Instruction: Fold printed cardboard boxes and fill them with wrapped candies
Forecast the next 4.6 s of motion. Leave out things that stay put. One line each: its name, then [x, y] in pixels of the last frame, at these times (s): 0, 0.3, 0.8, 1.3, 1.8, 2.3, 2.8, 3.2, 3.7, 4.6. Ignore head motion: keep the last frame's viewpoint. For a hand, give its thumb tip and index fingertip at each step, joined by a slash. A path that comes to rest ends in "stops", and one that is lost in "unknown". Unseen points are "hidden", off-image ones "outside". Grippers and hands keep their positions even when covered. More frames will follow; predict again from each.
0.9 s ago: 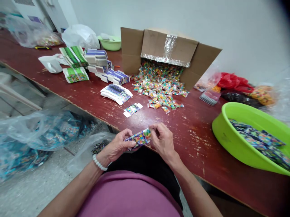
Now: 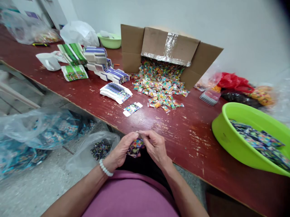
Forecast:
small printed cardboard candy box: [135, 147] [135, 147] [132, 147] [103, 143] hidden hidden hidden hidden hidden hidden
small printed cardboard candy box: [132, 108] [132, 108] [132, 108] [132, 108] [134, 107] [139, 128] [129, 144] [128, 146] [132, 137] [136, 147]
left hand: [139, 133]/[143, 138] [136, 129]/[145, 136] [136, 130]/[140, 138] [105, 133]/[105, 130] [136, 112]/[130, 107] [140, 132]/[137, 132] [138, 154]/[136, 148] [137, 159]/[136, 149] [142, 139]/[139, 137] [139, 135]/[135, 131]
right hand: [142, 136]/[137, 135] [142, 137]/[137, 138] [139, 137]/[135, 139] [145, 134]/[146, 128] [148, 134]/[147, 132] [146, 129]/[145, 125] [136, 139]/[138, 142] [132, 152]/[133, 145] [140, 133]/[137, 134] [141, 134]/[142, 133]

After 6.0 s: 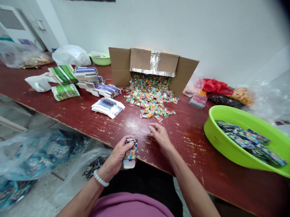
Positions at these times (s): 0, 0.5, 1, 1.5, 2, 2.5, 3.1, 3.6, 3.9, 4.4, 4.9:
small printed cardboard candy box: [130, 151] [127, 159] [129, 149] [131, 152] [134, 159] [130, 165] [127, 164] [95, 160] hidden hidden hidden
wrapped candy packet: [159, 119] [159, 121] [147, 145] [147, 151] hidden hidden hidden hidden hidden hidden hidden
left hand: [136, 143]/[135, 140] [128, 153]/[127, 147] [128, 149]/[122, 146] [132, 153]/[128, 148] [138, 156]/[140, 152] [133, 148]/[139, 152] [129, 144]/[137, 151] [99, 149]/[107, 147] [78, 144]/[82, 142] [107, 112]/[101, 105] [114, 103]/[105, 99]
right hand: [149, 128]/[148, 127] [157, 122]/[160, 122] [150, 144]/[151, 142] [149, 149]/[147, 149] [144, 143]/[142, 141] [136, 152]/[135, 152] [132, 152]/[131, 153] [137, 151]/[138, 144] [143, 147]/[144, 143] [143, 148]/[142, 146] [143, 147]/[141, 147]

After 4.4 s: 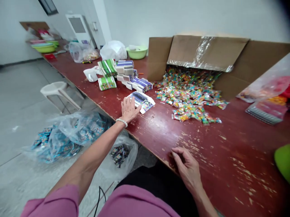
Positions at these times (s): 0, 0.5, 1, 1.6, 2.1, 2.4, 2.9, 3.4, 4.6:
small printed cardboard candy box: hidden hidden hidden hidden hidden [162, 131] [173, 139] [169, 151] [163, 179]
stack of flat printed boxes: [141, 101] [142, 102] [147, 113] [149, 114] stops
bunch of wrapped candies: [194, 115] [194, 115] [194, 115] [187, 114] [184, 119] [189, 122] stops
left hand: [139, 106]/[134, 98] [146, 97]/[137, 91] [151, 110]/[148, 100] [153, 128]/[154, 122] [159, 132]/[154, 125] [162, 131]/[158, 128] [175, 140]/[168, 139] [178, 167]/[173, 165] [172, 201]/[170, 187]
right hand: [174, 153]/[172, 151] [174, 152]/[172, 151] [177, 149]/[173, 148] [189, 108]/[192, 106] [198, 125]/[198, 120] [211, 143]/[209, 138] [186, 137]/[185, 135] [180, 156]/[182, 145] [168, 187]/[166, 187]

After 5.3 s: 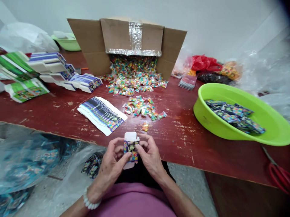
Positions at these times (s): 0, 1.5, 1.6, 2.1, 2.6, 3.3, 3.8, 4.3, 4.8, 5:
small printed cardboard candy box: [131, 150] [125, 164] [124, 166] [123, 168] [112, 179] [116, 169] [117, 167] [115, 170] [107, 170] [94, 165]
orange wrapped candy packet: [145, 127] [145, 127] [145, 127] [145, 127] [146, 129] [126, 155] hidden hidden hidden hidden
left hand: [132, 153]/[126, 141] [127, 149]/[135, 156] [127, 149]/[136, 154] [125, 147]/[135, 146] [114, 177]/[118, 165] [121, 170]/[125, 159] [118, 151]/[127, 153] [115, 145]/[129, 149] [113, 150]/[121, 149] [93, 152]/[101, 150]
right hand: [137, 145]/[138, 139] [130, 149]/[131, 149] [130, 150]/[131, 149] [128, 153]/[124, 153] [144, 129]/[145, 124] [129, 150]/[132, 148] [124, 156]/[126, 146] [119, 158]/[119, 159] [112, 165]/[109, 164] [117, 153]/[114, 147]

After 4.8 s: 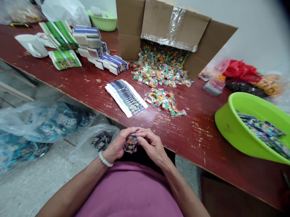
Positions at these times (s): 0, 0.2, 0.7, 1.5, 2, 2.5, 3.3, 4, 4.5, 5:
small printed cardboard candy box: [131, 143] [117, 137] hidden hidden hidden hidden hidden hidden hidden hidden
small printed cardboard candy box: hidden hidden [135, 108] [133, 111] [133, 132] [137, 142] [141, 134] [141, 142] [143, 140] [141, 143]
left hand: [138, 128]/[142, 130] [119, 126]/[123, 127] [119, 119]/[121, 115] [132, 119]/[129, 107] [138, 133]/[140, 137] [145, 144]/[143, 144] [144, 132]/[142, 121] [146, 127]/[148, 131] [147, 126]/[151, 129] [147, 128]/[150, 126]
right hand: [137, 140]/[134, 138] [140, 132]/[138, 127] [139, 108]/[146, 105] [142, 110]/[142, 109] [140, 127]/[139, 120] [142, 138]/[143, 134] [148, 127]/[147, 124] [150, 128]/[148, 131] [150, 129]/[150, 129] [149, 132]/[148, 135]

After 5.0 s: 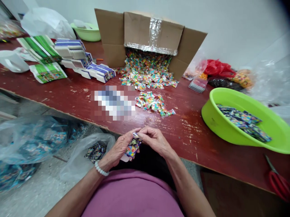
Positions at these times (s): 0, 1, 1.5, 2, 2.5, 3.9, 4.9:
small printed cardboard candy box: [132, 148] [111, 161] [128, 144] [128, 150] [129, 150] [128, 153] hidden
wrapped candy packet: hidden [151, 103] [137, 138] [132, 143] hidden hidden hidden
left hand: [135, 133]/[140, 130] [109, 162]/[111, 157] [129, 147]/[126, 143] [136, 153]/[138, 145] [136, 154]/[139, 141] [127, 129]/[140, 134] [92, 137]/[89, 134]
right hand: [138, 136]/[138, 140] [149, 103]/[149, 105] [141, 134]/[137, 135] [135, 141]/[134, 144] [134, 144]/[134, 145] [131, 141]/[131, 143] [125, 113]/[130, 104]

